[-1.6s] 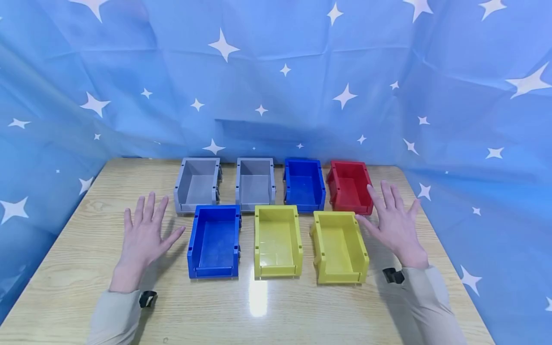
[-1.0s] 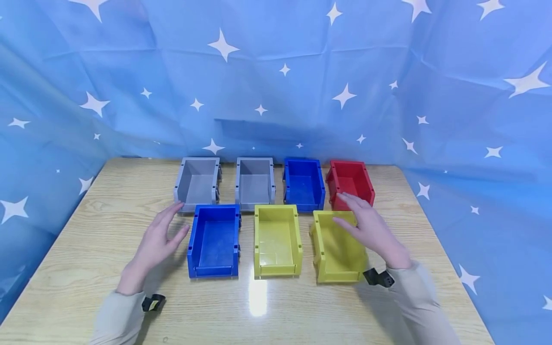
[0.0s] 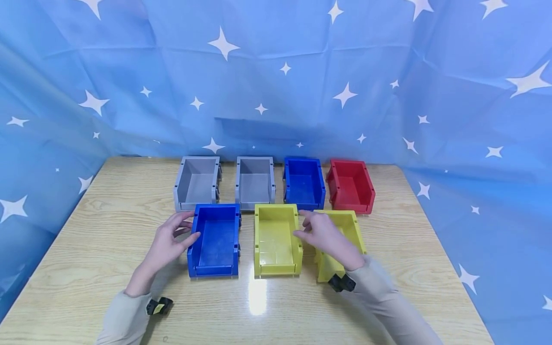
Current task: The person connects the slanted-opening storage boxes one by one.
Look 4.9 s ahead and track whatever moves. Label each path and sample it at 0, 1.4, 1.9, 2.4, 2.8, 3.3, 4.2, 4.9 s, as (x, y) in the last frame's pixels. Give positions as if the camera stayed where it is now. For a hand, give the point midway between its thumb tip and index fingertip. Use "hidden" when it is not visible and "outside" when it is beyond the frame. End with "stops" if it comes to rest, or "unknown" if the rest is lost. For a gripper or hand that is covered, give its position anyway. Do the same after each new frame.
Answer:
yellow storage box: (278, 240) (276, 239) (271, 235) (267, 231) (265, 232) stops
right hand: (302, 223) (299, 220) (296, 215) (292, 212) stops

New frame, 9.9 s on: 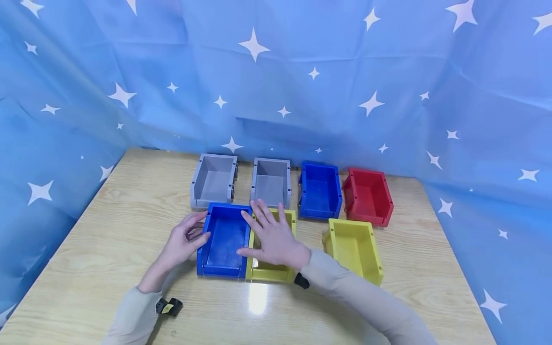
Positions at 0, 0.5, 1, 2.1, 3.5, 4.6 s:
right hand: (247, 230) (272, 210) (295, 207) (349, 213) (380, 241) (380, 233)

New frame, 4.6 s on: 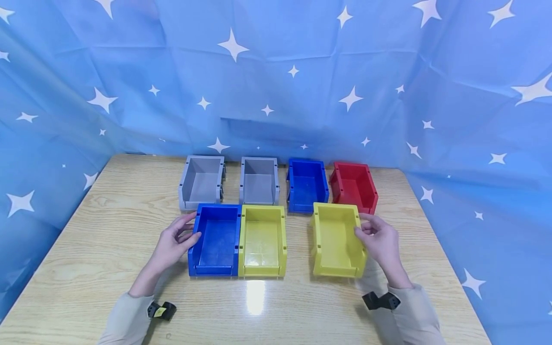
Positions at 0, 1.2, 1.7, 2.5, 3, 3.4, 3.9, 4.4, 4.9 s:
yellow storage box: (339, 241) (315, 234) (315, 235) (314, 234) stops
right hand: (365, 223) (342, 213) (342, 215) (341, 215) (339, 215) (323, 212) (297, 222) (293, 223) unknown

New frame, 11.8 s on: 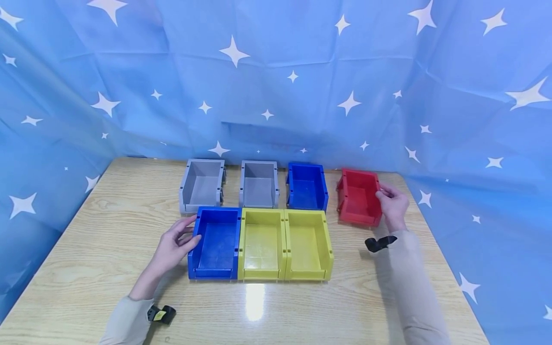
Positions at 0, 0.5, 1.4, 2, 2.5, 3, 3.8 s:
red storage box: (360, 197) (372, 205) (381, 223) (373, 234) (362, 236) stops
right hand: (387, 188) (399, 195) (409, 209) (403, 218) (393, 220) (389, 220) (386, 221)

